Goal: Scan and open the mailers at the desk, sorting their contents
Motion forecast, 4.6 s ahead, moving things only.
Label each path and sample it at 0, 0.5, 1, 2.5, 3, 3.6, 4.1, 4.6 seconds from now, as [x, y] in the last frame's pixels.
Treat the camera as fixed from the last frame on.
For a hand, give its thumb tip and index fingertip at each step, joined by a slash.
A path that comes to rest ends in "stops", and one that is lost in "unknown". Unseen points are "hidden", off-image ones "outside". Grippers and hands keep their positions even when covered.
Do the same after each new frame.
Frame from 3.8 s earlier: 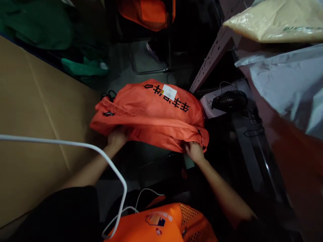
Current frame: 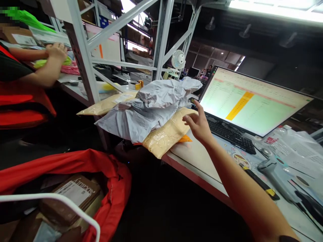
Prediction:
light grey plastic mailer: hidden hidden [214, 194] [225, 164] stops
grey barcode scanner: [275, 176] [275, 176] [275, 176] [264, 161] [266, 166] [271, 166] hidden hidden
right hand: [184, 117]/[192, 102] [237, 174]/[234, 161] [304, 197]/[292, 181] [267, 171]/[260, 166] [266, 173]/[267, 163] [271, 167]/[277, 162] [243, 149]/[243, 141] [235, 144]/[236, 138]

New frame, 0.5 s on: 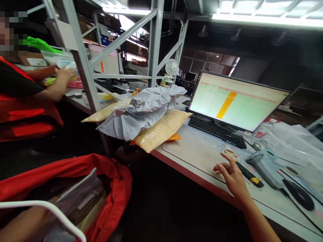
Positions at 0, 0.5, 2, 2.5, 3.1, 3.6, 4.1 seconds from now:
light grey plastic mailer: hidden [192, 178] [209, 156] stops
grey barcode scanner: [265, 168] [265, 168] [244, 150] [253, 157] [256, 157] hidden hidden
right hand: [218, 163]/[219, 153] [275, 178]/[270, 168] [245, 159]/[241, 155] [253, 164]/[254, 155] [257, 158]/[263, 153] [233, 144]/[233, 137] [225, 140]/[227, 134]

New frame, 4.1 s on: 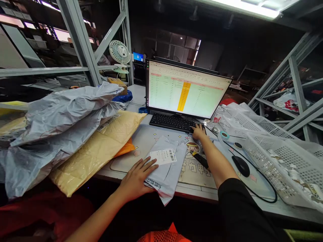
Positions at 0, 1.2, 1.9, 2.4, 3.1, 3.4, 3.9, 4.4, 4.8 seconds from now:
light grey plastic mailer: [165, 165] [164, 158] [166, 160] [172, 158] [163, 165] [162, 163] [164, 166] stops
black and yellow utility knife: [200, 159] [183, 151] hidden hidden [213, 170] stops
left hand: [152, 187]/[158, 167] [144, 150]/[145, 148] [145, 154]/[143, 142] [169, 163]/[169, 157] [166, 157]/[167, 159] [166, 155]/[166, 156] [167, 158]/[168, 158] [166, 157]/[167, 158] [168, 161]/[172, 157]
right hand: [188, 134]/[190, 128] [188, 152]/[182, 146] unknown

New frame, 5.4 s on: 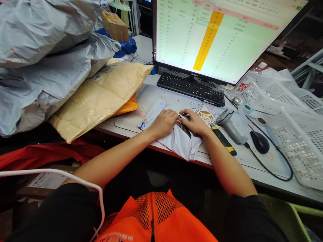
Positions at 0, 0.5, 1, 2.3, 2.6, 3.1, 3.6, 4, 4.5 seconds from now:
light grey plastic mailer: [173, 131] [170, 132] [172, 132] [173, 128] [166, 142] [156, 162] [165, 175] [171, 214] [177, 206]
tan cardboard envelope marked 4618: hidden hidden hidden [174, 126] [161, 133] [156, 151] [166, 184] [159, 215] [174, 209]
left hand: [177, 120]/[178, 121] [179, 122]/[178, 126] [179, 122]/[175, 129] [172, 153]/[164, 156] [141, 147]/[140, 150] [149, 152]/[140, 131] [155, 168]/[152, 154] [155, 203]/[153, 202] [173, 197]/[157, 199]
right hand: [180, 120]/[179, 115] [179, 125]/[175, 118] [182, 117]/[178, 119] [182, 101]/[182, 102] [175, 111]/[172, 110] [176, 135]/[174, 141] [199, 186]/[210, 173] [193, 234]/[186, 227] [203, 215]/[194, 202]

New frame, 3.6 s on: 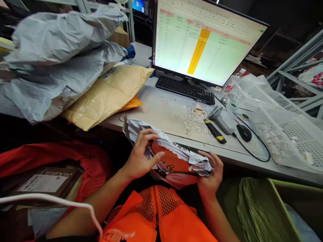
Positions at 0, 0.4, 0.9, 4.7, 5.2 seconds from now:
light grey plastic mailer: [169, 156] [175, 192] [179, 187] [237, 173] [269, 202]
tan cardboard envelope marked 4618: [171, 163] [165, 191] [177, 187] [205, 134] [156, 158]
left hand: [161, 150]/[159, 139] [160, 184]/[158, 183] [176, 176]/[162, 181] [189, 139]/[185, 133] [151, 171]/[142, 170]
right hand: [197, 165]/[206, 152] [195, 202]/[189, 196] [202, 191]/[193, 181] [240, 167]/[235, 159] unknown

